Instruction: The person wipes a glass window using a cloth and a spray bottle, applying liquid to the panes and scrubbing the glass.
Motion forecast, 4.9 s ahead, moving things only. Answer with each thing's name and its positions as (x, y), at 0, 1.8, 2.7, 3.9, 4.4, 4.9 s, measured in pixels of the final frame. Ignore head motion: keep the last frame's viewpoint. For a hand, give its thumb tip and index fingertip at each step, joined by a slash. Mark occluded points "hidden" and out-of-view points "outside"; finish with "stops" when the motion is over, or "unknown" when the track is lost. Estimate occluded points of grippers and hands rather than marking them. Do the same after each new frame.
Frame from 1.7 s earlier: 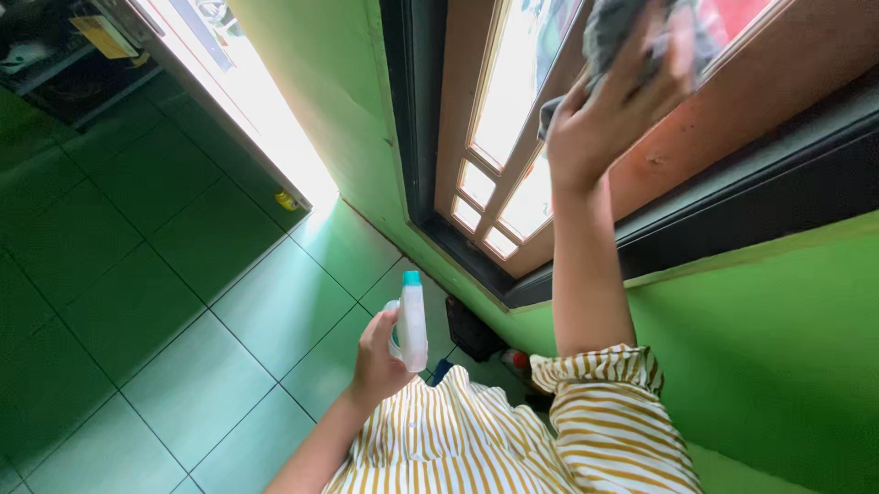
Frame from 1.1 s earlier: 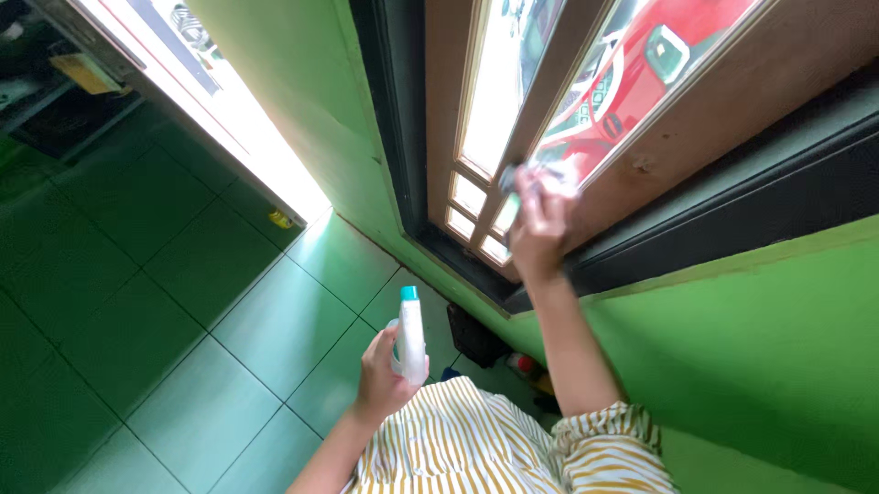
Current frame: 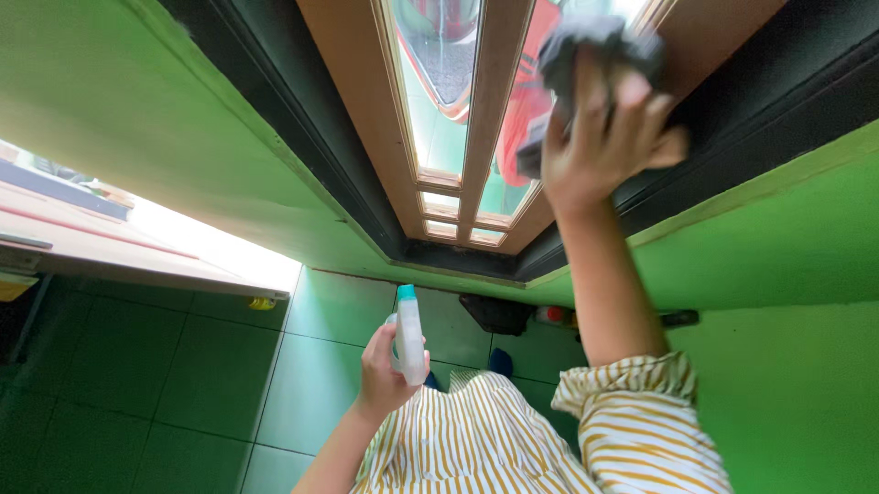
gray cloth: (591, 75) (565, 63) hidden outside (562, 65) (536, 168)
clear spray bottle with teal nozzle: (408, 338) (408, 334) (411, 324) (399, 298) (420, 299) (402, 289)
left hand: (425, 351)/(408, 331) (425, 351)/(410, 326) (428, 344)/(413, 318) (418, 320)/(403, 292) (434, 321)/(419, 287) (423, 310)/(410, 284)
right hand: (564, 104)/(589, 81) (561, 79)/(594, 55) unknown

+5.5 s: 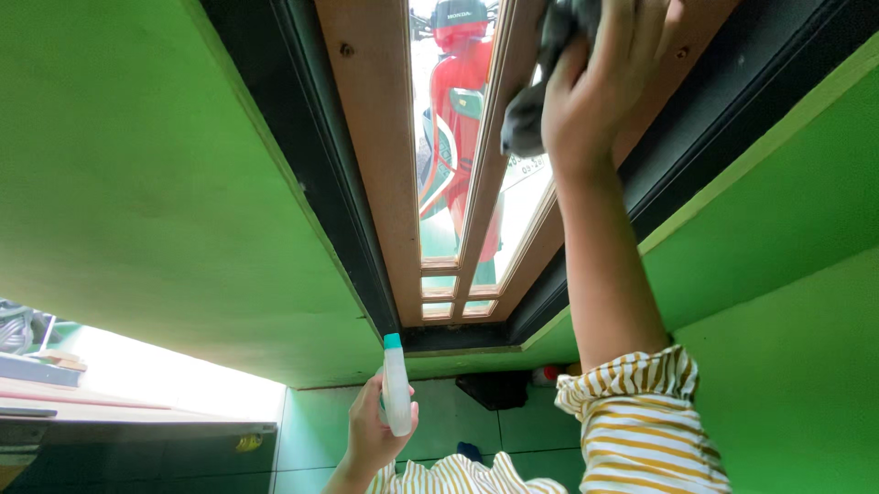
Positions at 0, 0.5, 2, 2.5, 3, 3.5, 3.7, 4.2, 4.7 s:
gray cloth: (552, 62) (491, 245) hidden outside outside (518, 77) (509, 113) (490, 185) (475, 304)
clear spray bottle with teal nozzle: (396, 387) (393, 381) (384, 380) (387, 377) (392, 380) (410, 400) (409, 395) (413, 410) (428, 426)
left hand: (413, 404)/(397, 380) (411, 399)/(397, 377) (405, 397)/(390, 375) (403, 395)/(383, 367) (407, 398)/(389, 371) (431, 415)/(413, 392) (428, 413)/(409, 388) (434, 424)/(416, 402) (448, 442)/(432, 423)
right hand: (571, 47)/(595, 7) (488, 247)/(502, 222) unknown

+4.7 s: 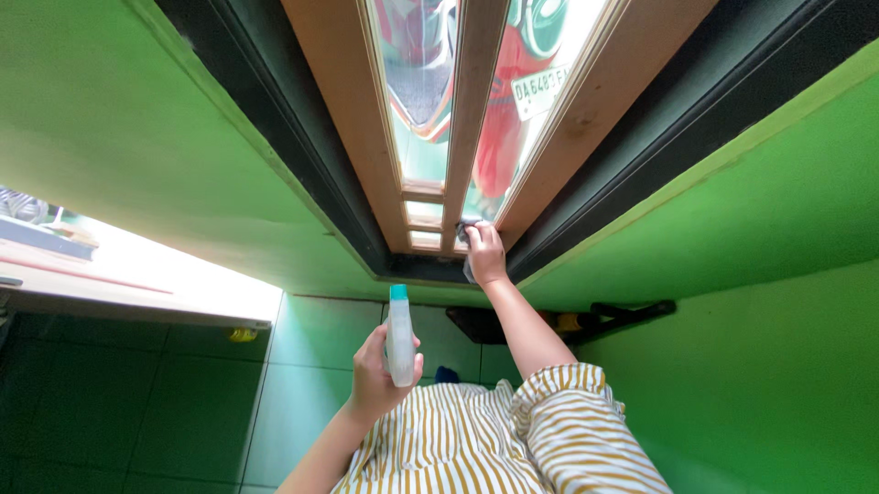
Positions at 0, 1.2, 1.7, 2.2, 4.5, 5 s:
gray cloth: (468, 236) (493, 152) (473, 235) (516, 137) hidden outside
clear spray bottle with teal nozzle: (400, 338) (397, 343) (394, 347) (402, 345) (390, 308) (394, 296)
left hand: (418, 355)/(404, 334) (417, 357)/(402, 336) (414, 360)/(401, 342) (423, 357)/(408, 337) (412, 326)/(397, 309) (414, 317)/(399, 298)
right hand: (471, 233)/(469, 220) (494, 168)/(503, 151) (474, 236)/(477, 223) (508, 155)/(511, 137) unknown

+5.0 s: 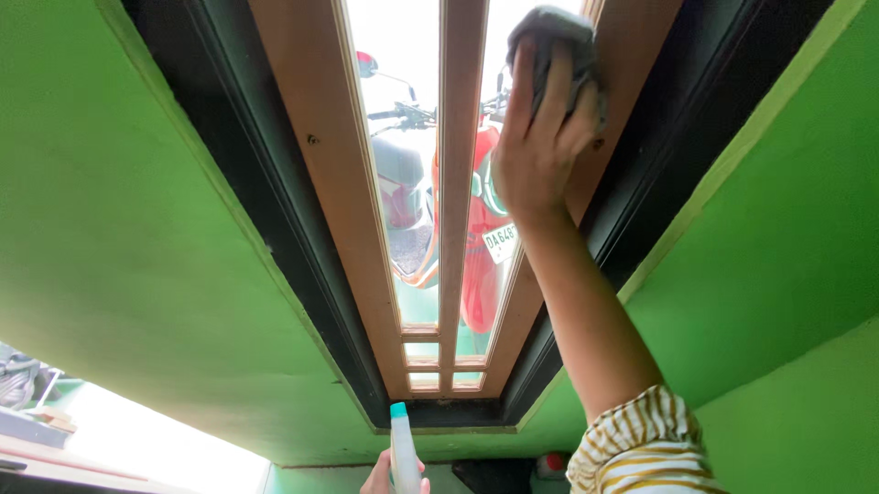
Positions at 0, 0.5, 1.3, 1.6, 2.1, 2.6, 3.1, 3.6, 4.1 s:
gray cloth: (552, 58) hidden hidden hidden (483, 330) (483, 356) (483, 377) (489, 272) (500, 344)
clear spray bottle with teal nozzle: (404, 453) (407, 451) (399, 468) (404, 478) (417, 483) (422, 493) (414, 492) stops
left hand: (425, 475)/(410, 455) (427, 474)/(409, 445) (420, 489)/(407, 463) outside/(413, 474) outside/(425, 480) outside/(426, 490) stops
right hand: (535, 85)/(536, 43) (555, 8)/outside unknown

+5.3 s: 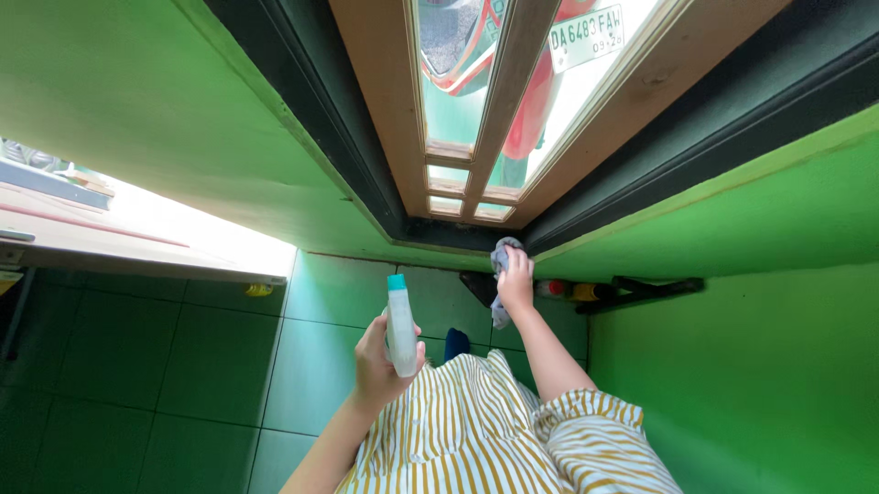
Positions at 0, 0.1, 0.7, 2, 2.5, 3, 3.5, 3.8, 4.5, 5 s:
gray cloth: (503, 269) (500, 275) (469, 231) (470, 245) (495, 214) (483, 204) (483, 195) (473, 213) (494, 281) (490, 280)
clear spray bottle with teal nozzle: (401, 328) (404, 325) (411, 251) (434, 268) (431, 263) (433, 261) (435, 252) (443, 254) (470, 252) (471, 250)
left hand: (420, 343)/(405, 322) (421, 339)/(406, 318) (425, 278)/(423, 246) (441, 280)/(440, 268) (447, 274)/(437, 266) (447, 268)/(437, 261) (449, 263)/(437, 255) (453, 266)/(433, 238) (484, 262)/(478, 235) (487, 258)/(478, 237)
right hand: (503, 270)/(505, 245) (501, 273)/(505, 249) (470, 235)/(478, 212) (461, 246)/(478, 242) (480, 222)/(496, 217) (480, 209)/(482, 201) (477, 200)/(480, 194) (469, 217)/(472, 208) (489, 275)/(500, 270) (484, 276)/(495, 270)

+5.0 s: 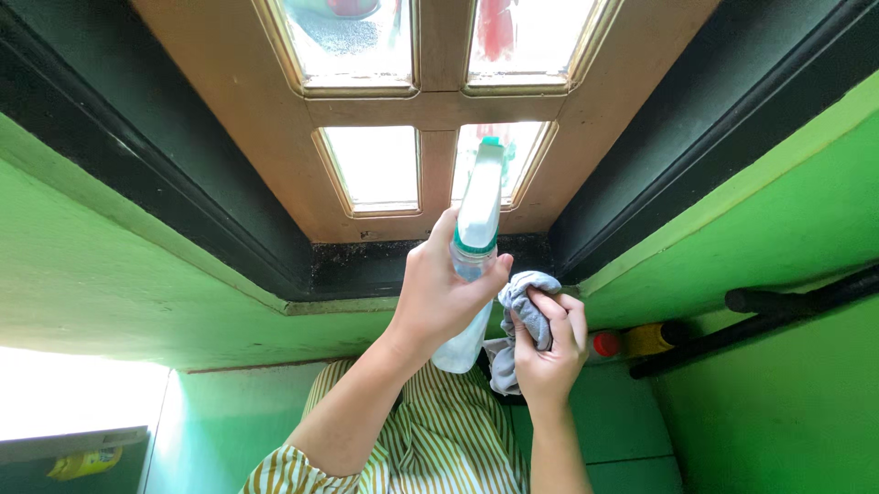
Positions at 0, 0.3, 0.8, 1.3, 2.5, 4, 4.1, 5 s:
gray cloth: (525, 316) (520, 315) (514, 287) (471, 195) (518, 129) (484, 158) (473, 193) (485, 205)
clear spray bottle with teal nozzle: (475, 247) (475, 247) (447, 262) (400, 290) (394, 284) (362, 312) (354, 314) (356, 322)
left hand: (511, 258)/(485, 220) (512, 256)/(485, 223) (485, 276)/(452, 222) (432, 306)/(402, 255) (425, 299)/(390, 251) (397, 322)/(367, 270) (388, 325)/(357, 275) (384, 336)/(348, 287)
right hand: (513, 310)/(532, 293) (510, 311)/(529, 293) (508, 285)/(525, 264) (472, 201)/(462, 175) (505, 145)/(516, 124) (473, 169)/(490, 150) (467, 194)/(474, 172) (486, 190)/(478, 183)

